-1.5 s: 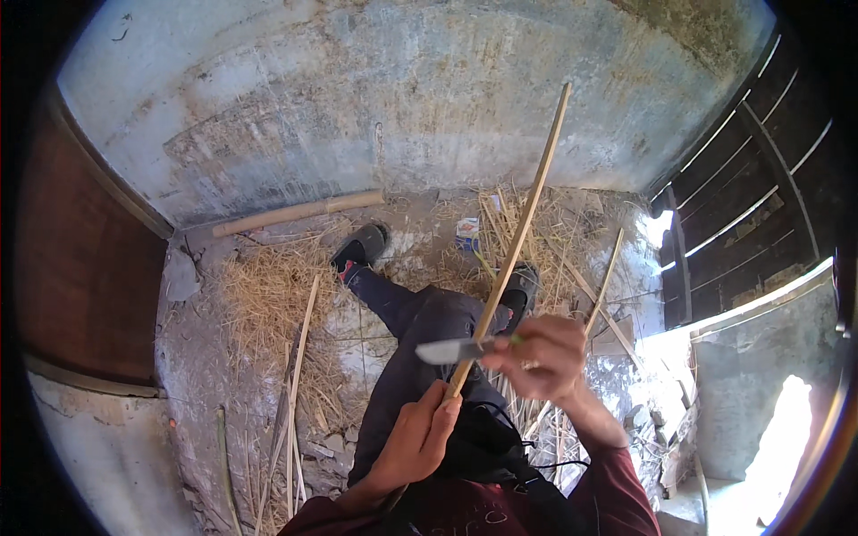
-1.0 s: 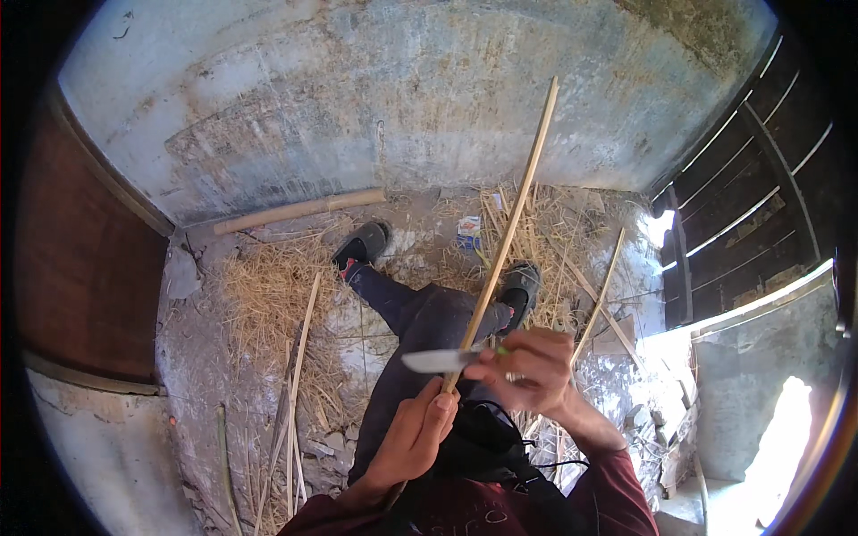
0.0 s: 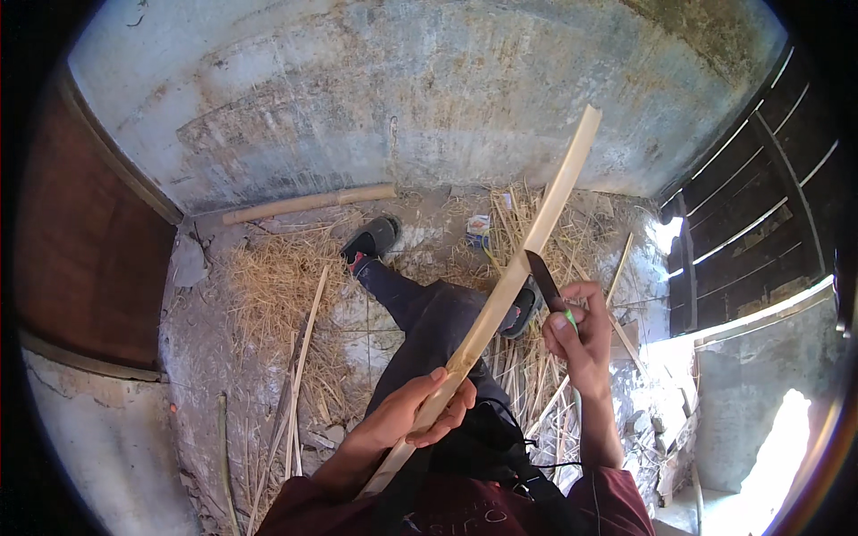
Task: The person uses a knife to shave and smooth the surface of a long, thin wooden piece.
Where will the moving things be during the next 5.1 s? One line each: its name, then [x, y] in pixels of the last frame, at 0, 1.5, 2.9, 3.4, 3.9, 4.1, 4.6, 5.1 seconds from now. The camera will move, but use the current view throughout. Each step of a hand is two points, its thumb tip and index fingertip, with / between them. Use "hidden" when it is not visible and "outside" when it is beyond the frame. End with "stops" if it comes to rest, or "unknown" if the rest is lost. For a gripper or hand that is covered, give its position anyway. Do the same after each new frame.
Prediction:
long thin bamboo strip: [493, 315] [472, 313] [491, 318] [486, 318] [487, 319] [479, 316] [488, 317] [492, 314]
knife with green handle: [556, 301] [604, 293] [536, 290] [524, 284] [505, 317] [517, 286] [525, 273] [515, 295]
left hand: [437, 362]/[467, 405] [449, 363]/[432, 374] [472, 370]/[464, 385] [470, 374]/[458, 382] [465, 383]/[453, 387] stops
right hand: [552, 317]/[556, 293] [595, 305]/[589, 280] [538, 300]/[548, 296] [529, 298]/[541, 290] [530, 298]/[540, 291] [525, 305]/[535, 298] [537, 282]/[544, 275] [524, 301]/[533, 292]

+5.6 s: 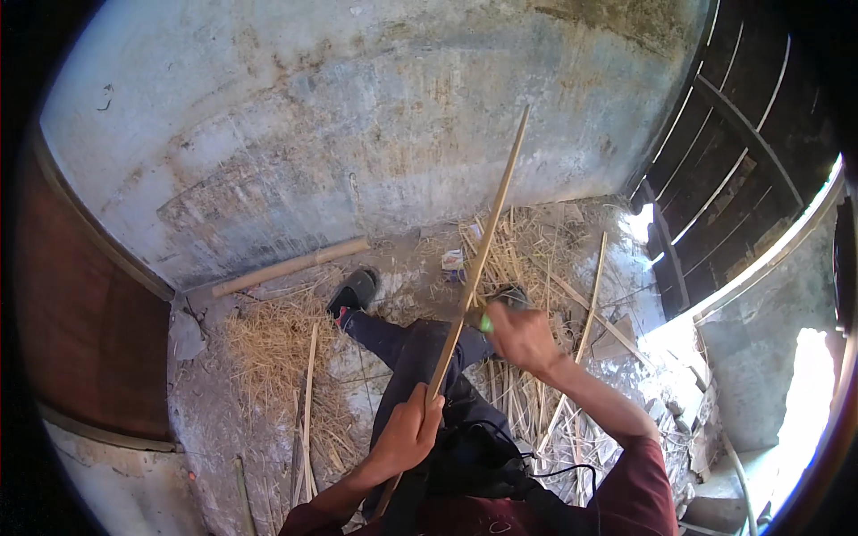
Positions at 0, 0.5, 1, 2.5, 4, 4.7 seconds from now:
knife with green handle: [477, 320] [483, 296] [467, 323] [475, 322] [497, 295] [485, 312]
left hand: [444, 401]/[432, 406] [437, 402]/[428, 406] [439, 400]/[428, 404] [424, 397]/[425, 420] [451, 395]/[434, 398] [439, 396]/[426, 401]
right hand: [491, 323]/[498, 313] [480, 320]/[487, 307] [485, 321]/[489, 312] [478, 343]/[493, 326] [496, 305]/[501, 291] [480, 327]/[490, 306]

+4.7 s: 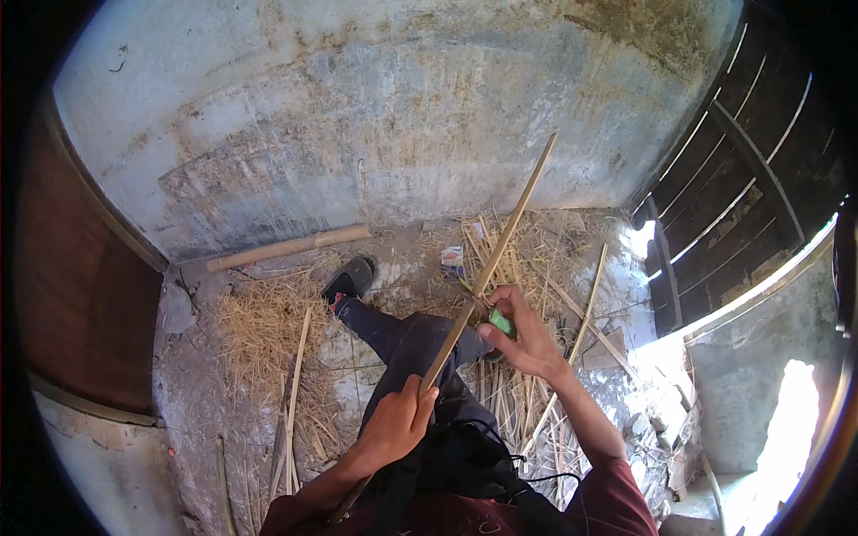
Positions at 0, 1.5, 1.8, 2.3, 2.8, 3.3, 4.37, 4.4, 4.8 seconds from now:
long thin bamboo strip: [448, 346] [449, 343] [444, 341] [411, 357] [391, 364] [379, 294] [356, 340] [366, 342] [358, 353]
knife with green handle: [488, 312] [484, 320] [500, 305] [477, 331] [497, 343] [520, 309] [486, 323] [477, 324] [480, 311]
left hand: [435, 393]/[421, 397] [422, 387]/[423, 414] [421, 393]/[423, 401] [381, 382]/[368, 376] [381, 381]/[365, 367] [313, 412]/[328, 343] [239, 370]/[304, 352] [244, 374]/[309, 356] [215, 411]/[278, 388]
right hand: [481, 327]/[493, 307] [499, 333]/[499, 319] [514, 319]/[517, 303] [489, 325]/[482, 294] [497, 338]/[493, 323] [512, 318]/[514, 305] [505, 347]/[513, 337] [494, 345]/[503, 337] [488, 333]/[490, 326]

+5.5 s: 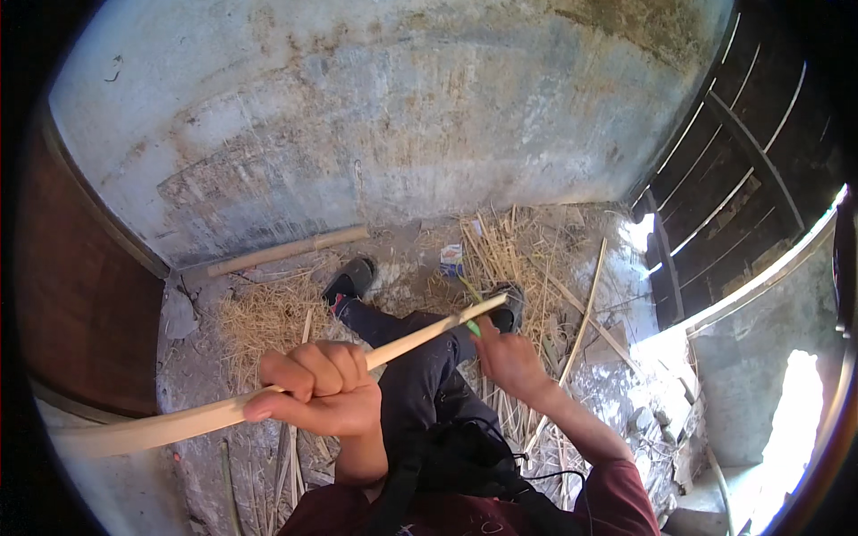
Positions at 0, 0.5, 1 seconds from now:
knife with green handle: [466, 322] [457, 363] [466, 320]
left hand: [239, 414]/[306, 386] [246, 425]/[311, 391] [261, 425]/[324, 392]
right hand: [478, 337]/[487, 326] [469, 356]/[475, 342] [472, 341]/[481, 333]

